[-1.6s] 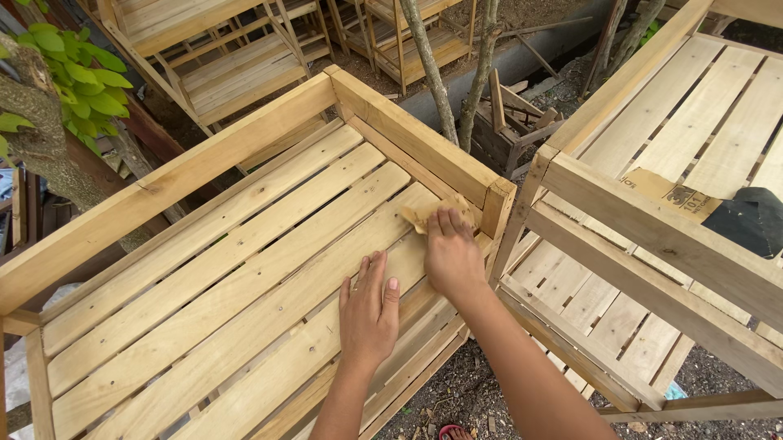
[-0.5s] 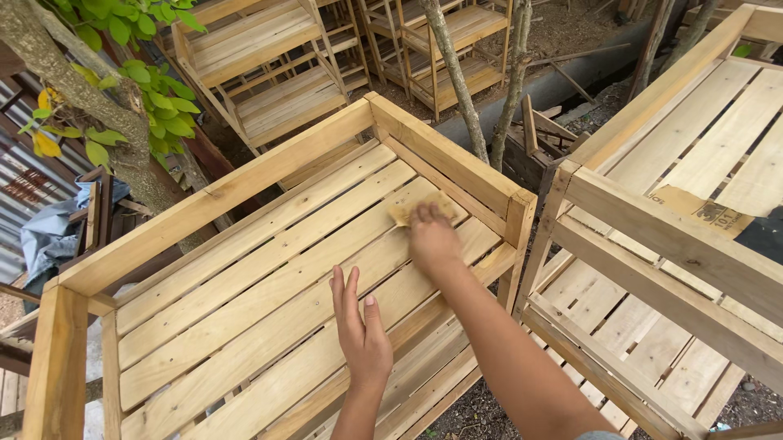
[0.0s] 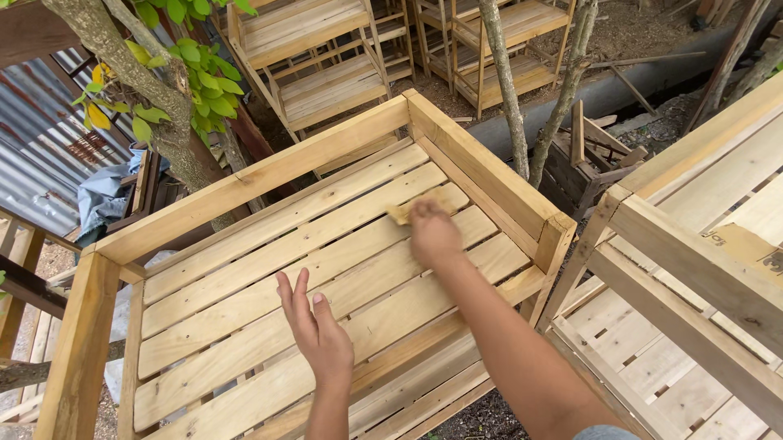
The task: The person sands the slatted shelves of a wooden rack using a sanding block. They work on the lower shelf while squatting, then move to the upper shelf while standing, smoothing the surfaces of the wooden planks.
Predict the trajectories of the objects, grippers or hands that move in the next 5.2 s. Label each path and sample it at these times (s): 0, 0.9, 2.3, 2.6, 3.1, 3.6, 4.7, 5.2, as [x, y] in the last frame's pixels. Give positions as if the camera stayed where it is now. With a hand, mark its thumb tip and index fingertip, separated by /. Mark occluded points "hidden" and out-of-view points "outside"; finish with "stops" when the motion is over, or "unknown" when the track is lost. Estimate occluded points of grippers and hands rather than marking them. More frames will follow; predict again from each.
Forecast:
small folded tan and black sandpaper: [420, 209] [429, 183] [387, 171] [271, 231] [291, 223] [299, 248] [170, 289] [262, 249]
left hand: [316, 293]/[308, 268] [240, 265]/[235, 253] [255, 253]/[255, 242] [254, 253]/[249, 241] [252, 254]/[240, 242] [291, 244]/[290, 241] [195, 282]/[186, 273] [279, 247]/[274, 234]
right hand: [421, 232]/[415, 208] [415, 203]/[419, 181] [386, 184]/[379, 168] [279, 253]/[270, 241] [295, 245]/[283, 227] [316, 234]/[312, 238] [387, 185]/[388, 177] [386, 202]/[381, 185]

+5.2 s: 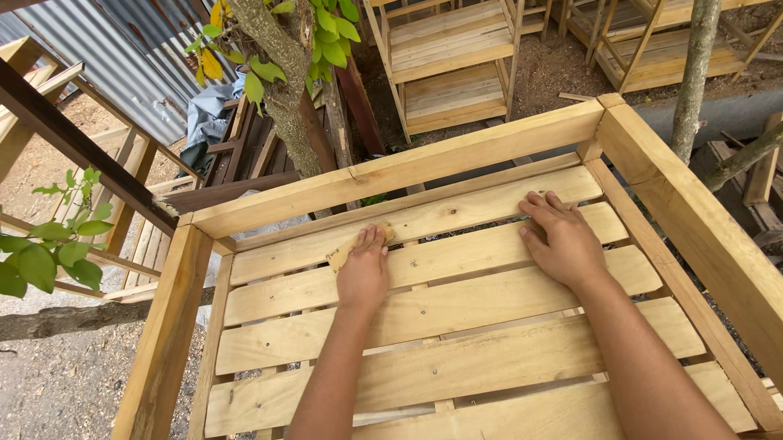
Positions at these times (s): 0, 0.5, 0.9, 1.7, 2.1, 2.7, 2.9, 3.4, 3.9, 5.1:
small folded tan and black sandpaper: [360, 246] [315, 251] [235, 269] [303, 248] [358, 241] [287, 259] [267, 263] [237, 267] [244, 254] [250, 265]
left hand: [379, 249]/[376, 230] [331, 250]/[324, 233] [254, 258]/[245, 240] [317, 255]/[317, 237] [377, 245]/[373, 226] [300, 264]/[298, 247] [283, 263]/[277, 247] [239, 263]/[229, 253] [251, 247]/[237, 237] [255, 272]/[251, 260]
right hand: [524, 230]/[521, 205] [378, 228]/[378, 206] [378, 228]/[375, 210] [384, 216]/[381, 203] [390, 211]/[386, 200] [393, 214]/[390, 204] [389, 217]/[387, 208] [380, 224]/[376, 216] [348, 264]/[339, 251] [330, 249]/[327, 236]

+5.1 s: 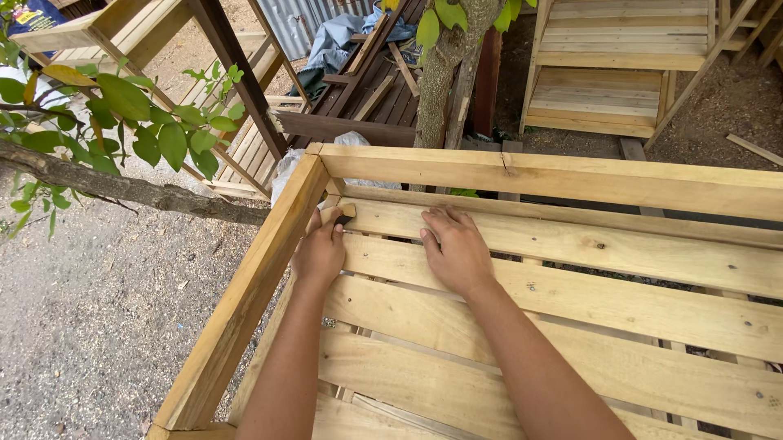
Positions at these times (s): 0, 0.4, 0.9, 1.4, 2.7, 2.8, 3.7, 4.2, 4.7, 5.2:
small folded tan and black sandpaper: [336, 216] [376, 225] [391, 201] [383, 201] [728, 290] [729, 283] outside outside outside outside
left hand: [340, 225]/[338, 210] [393, 232]/[391, 210] [416, 196]/[419, 183] [404, 197]/[408, 190] [764, 299]/[743, 294] [728, 268]/[736, 277] [532, 233]/[531, 221] [532, 228]/[526, 212] [534, 232]/[529, 220] [534, 230]/[531, 225]
right hand: [424, 234]/[424, 219] [433, 225]/[429, 209] [444, 223]/[434, 210] [453, 220]/[442, 212] outside outside outside [745, 242]/[765, 219] [774, 243]/outside [762, 249]/outside

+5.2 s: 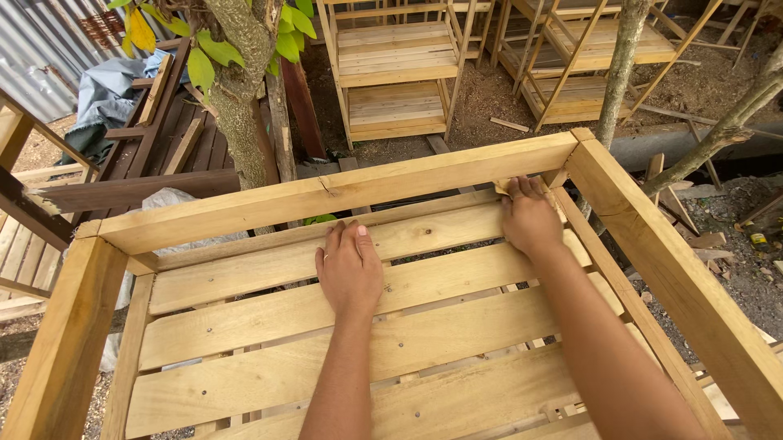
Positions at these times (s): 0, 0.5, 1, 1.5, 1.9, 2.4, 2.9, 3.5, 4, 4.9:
small folded tan and black sandpaper: [519, 187] [363, 235] [383, 246] [388, 248] [402, 240] [490, 212] [475, 226] [420, 230] [422, 225] [479, 213]
left hand: [358, 228]/[357, 224] [320, 245]/[300, 224] [328, 248]/[310, 227] [331, 247]/[312, 226] [329, 250]/[316, 229] [324, 252]/[321, 229] [344, 250]/[338, 229] [364, 251]/[362, 227] [363, 248]/[363, 227] [353, 234]/[350, 219]
right hand: [503, 192]/[511, 173] [368, 256]/[364, 224] [381, 266]/[374, 232] [383, 265]/[378, 233] [405, 255]/[401, 226] [487, 223]/[488, 198] [462, 247]/[460, 223] [416, 248]/[416, 223] [420, 248]/[422, 222] [474, 222]/[468, 208]

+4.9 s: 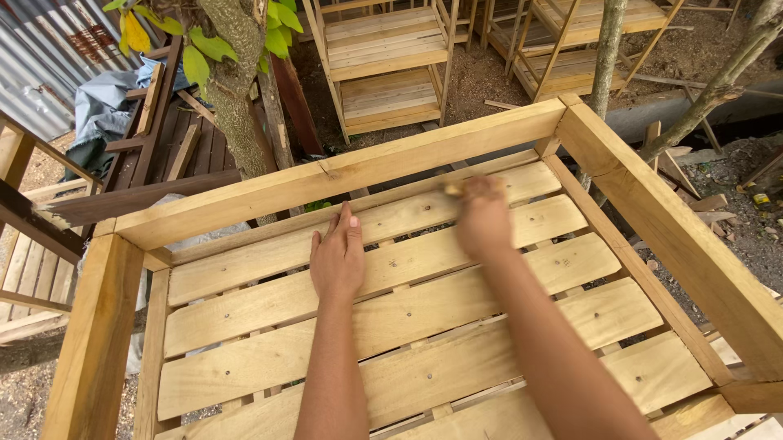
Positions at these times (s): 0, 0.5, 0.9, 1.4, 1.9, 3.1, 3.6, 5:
small folded tan and black sandpaper: [472, 188] [533, 180] [554, 208] [533, 214] [535, 233] [288, 285] [306, 270] [374, 272]
left hand: [350, 218]/[347, 205] [345, 223]/[340, 204] [342, 224]/[338, 206] [376, 235]/[359, 208] [461, 269]/[448, 231] [246, 280]/[220, 260] [329, 258]/[331, 246] [373, 282]/[386, 251]
right hand: [468, 198]/[461, 185] [519, 207]/[520, 183] [541, 218]/[541, 194] [536, 234]/[545, 209] [528, 251]/[534, 221] [299, 306]/[304, 321] [429, 239]/[423, 231] [420, 257]/[413, 239]

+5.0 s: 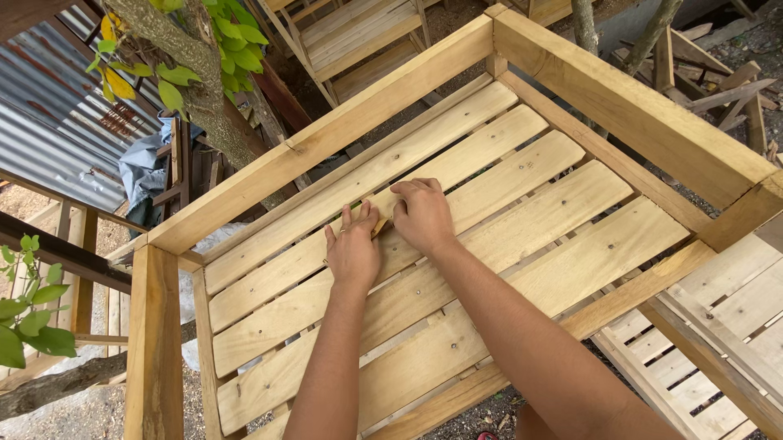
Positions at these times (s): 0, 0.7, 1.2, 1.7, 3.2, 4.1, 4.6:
small folded tan and black sandpaper: [371, 226] [373, 234] [379, 225] [333, 247] [256, 281] [234, 287] [217, 305]
left hand: [372, 235]/[377, 204] [378, 248]/[378, 212] [383, 238]/[392, 210] [357, 217]/[339, 200] [264, 272]/[273, 268] [250, 276]/[256, 271] [223, 279]/[229, 280]
right hand: [401, 197]/[392, 183] [412, 185]/[400, 171] [420, 175]/[407, 166] [404, 181]/[393, 176] [389, 189]/[378, 188] stops

